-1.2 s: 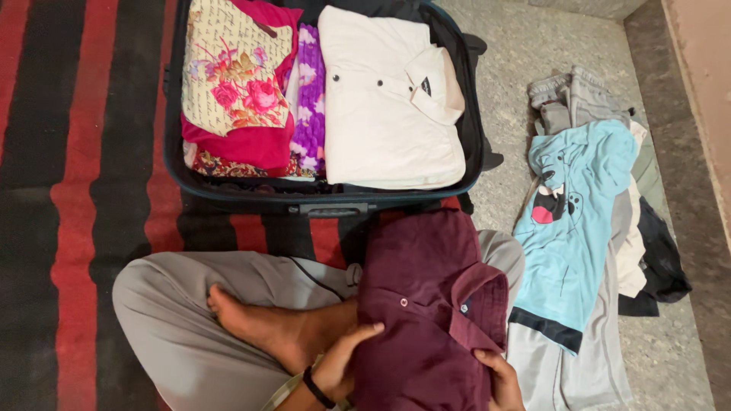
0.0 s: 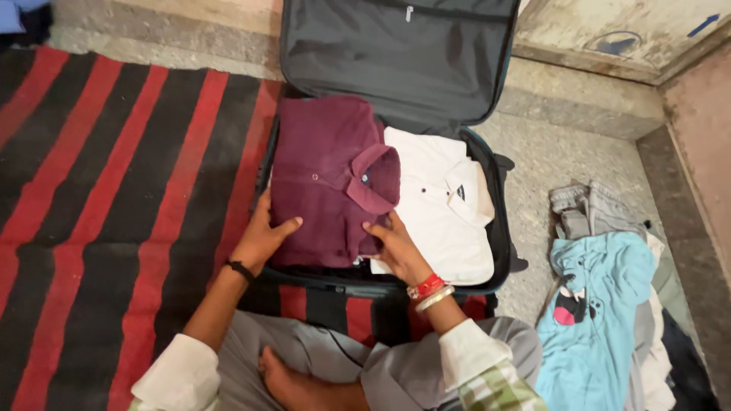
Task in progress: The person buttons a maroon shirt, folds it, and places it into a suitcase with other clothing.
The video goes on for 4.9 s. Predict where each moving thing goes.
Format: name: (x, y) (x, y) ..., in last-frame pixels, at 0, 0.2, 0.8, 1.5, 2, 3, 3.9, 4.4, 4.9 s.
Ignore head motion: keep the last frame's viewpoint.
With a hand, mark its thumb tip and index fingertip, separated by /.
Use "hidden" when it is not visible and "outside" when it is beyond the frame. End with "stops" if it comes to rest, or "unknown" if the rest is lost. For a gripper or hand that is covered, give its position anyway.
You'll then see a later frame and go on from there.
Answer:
left hand: (300, 217)/(279, 176) (296, 224)/(264, 179) (302, 198)/(298, 164) (324, 161)/(325, 132) (325, 160)/(327, 132) (312, 210)/(320, 179) (319, 236)/(321, 207) (261, 352)/(260, 337) (283, 351)/(279, 340)
right hand: (367, 224)/(374, 200) (364, 230)/(371, 201) (381, 200)/(388, 173) (329, 161)/(339, 134) (330, 160)/(340, 136) (315, 214)/(329, 178) (341, 240)/(350, 202) (598, 336)/(644, 354) (626, 379)/(633, 394)

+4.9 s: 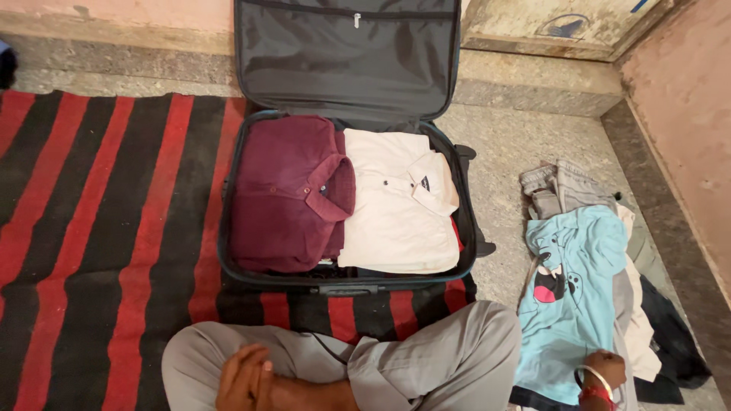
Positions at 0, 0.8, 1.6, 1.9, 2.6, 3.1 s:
light blue cartoon t-shirt: (571, 295) (401, 348) (377, 350) (374, 346) (350, 298) (343, 254)
left hand: (266, 360)/(262, 350) (344, 358)/(350, 355) (325, 368)/(325, 361) (330, 383)/(318, 365) (248, 285)/(249, 277) (287, 269)/(283, 260)
right hand: (604, 342)/(612, 355) (397, 375)/(392, 368) (441, 319)/(430, 308) (452, 300)/(454, 298) (475, 270)/(485, 243) (452, 246)/(457, 234)

